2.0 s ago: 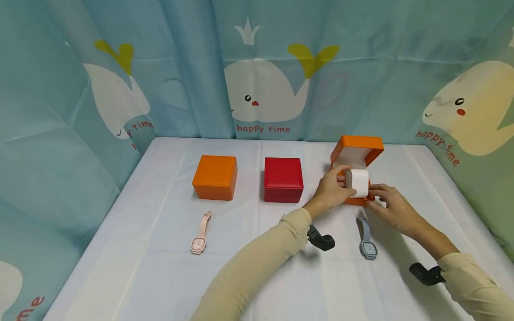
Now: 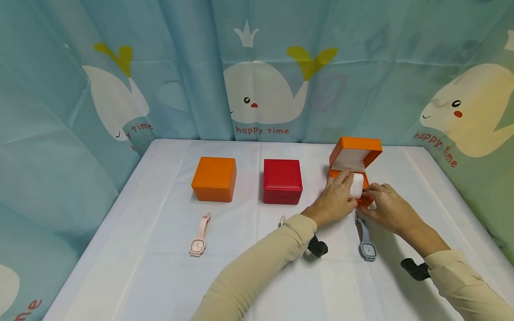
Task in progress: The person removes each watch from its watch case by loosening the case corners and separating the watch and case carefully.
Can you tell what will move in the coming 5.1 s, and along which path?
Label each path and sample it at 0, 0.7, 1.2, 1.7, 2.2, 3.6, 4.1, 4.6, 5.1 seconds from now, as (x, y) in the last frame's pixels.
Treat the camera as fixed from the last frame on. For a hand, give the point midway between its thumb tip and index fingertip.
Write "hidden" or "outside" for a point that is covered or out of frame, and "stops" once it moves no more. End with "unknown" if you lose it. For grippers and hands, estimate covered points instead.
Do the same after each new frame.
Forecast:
left hand: (354, 186) (353, 191) (352, 194) (352, 195) (354, 196) (341, 215) stops
right hand: (362, 205) (361, 204) (361, 204) (363, 204) (364, 202) (348, 143) (349, 148) (350, 152) (352, 157)

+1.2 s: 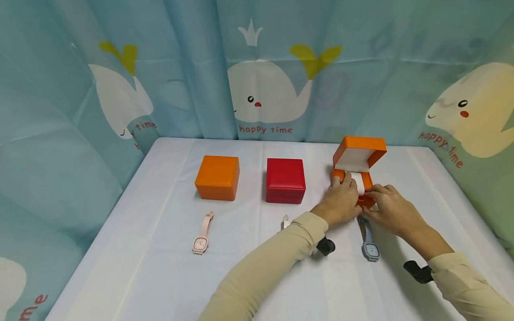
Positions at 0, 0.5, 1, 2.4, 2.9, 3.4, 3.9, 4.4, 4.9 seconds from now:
left hand: (356, 194) (356, 195) (357, 196) (344, 214) stops
right hand: (364, 204) (367, 204) (368, 202) (352, 143) (353, 147) (354, 152) (356, 157) (355, 162) (351, 167)

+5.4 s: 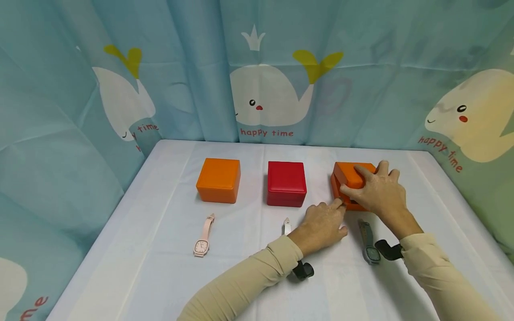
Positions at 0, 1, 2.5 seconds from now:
right hand: (352, 177) (351, 182) (351, 188)

